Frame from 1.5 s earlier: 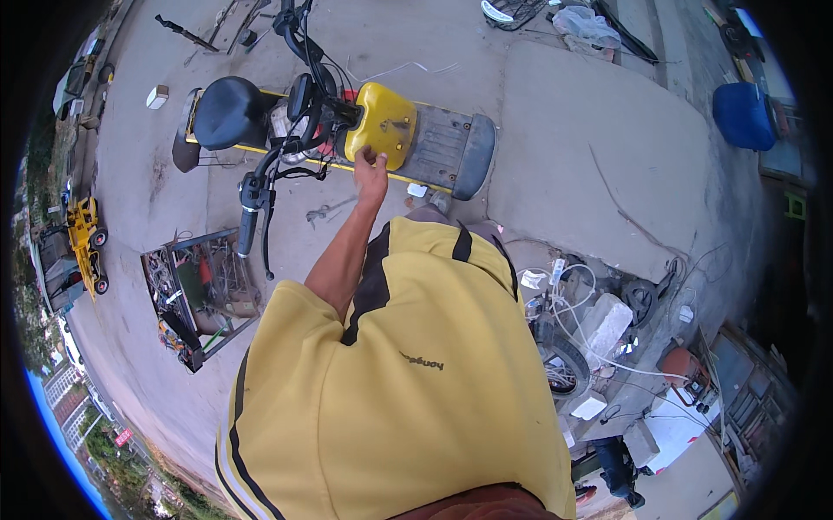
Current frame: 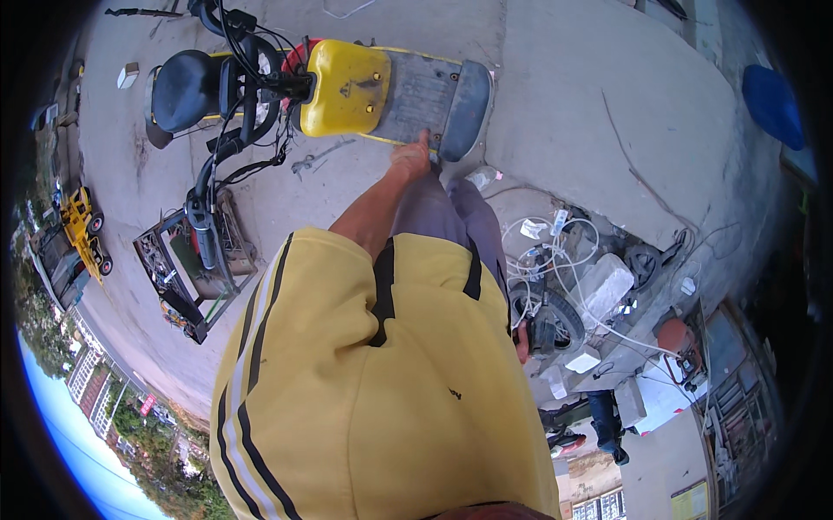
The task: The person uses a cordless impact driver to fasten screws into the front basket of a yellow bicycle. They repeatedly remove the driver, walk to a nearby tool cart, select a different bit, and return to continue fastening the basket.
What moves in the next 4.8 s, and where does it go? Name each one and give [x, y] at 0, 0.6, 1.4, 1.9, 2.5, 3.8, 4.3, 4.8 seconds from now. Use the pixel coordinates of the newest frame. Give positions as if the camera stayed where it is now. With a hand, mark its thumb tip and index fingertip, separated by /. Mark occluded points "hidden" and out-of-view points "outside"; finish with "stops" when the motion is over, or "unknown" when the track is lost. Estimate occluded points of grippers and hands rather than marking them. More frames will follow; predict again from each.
cordless impact driver: hidden [541, 328] [547, 297] [549, 263] [515, 253] [449, 255] [405, 275] [292, 190]
metal driver bit: hidden hidden [535, 241] [484, 238] [413, 288] [312, 150] hidden hidden
left hand: [420, 156]/[421, 130] [418, 158]/[418, 143] [499, 215]/[511, 186] [481, 270]/[483, 245] [429, 293]/[397, 290] [314, 156]/[321, 161] [320, 146]/[326, 143] [293, 212]/[303, 202]
right hand: [524, 322]/[519, 329] [525, 315]/[523, 315] [527, 295]/[530, 292] [518, 282]/[532, 264] [501, 280]/[498, 245] [439, 270]/[446, 270] [386, 286]/[394, 290] [292, 218]/[304, 193]

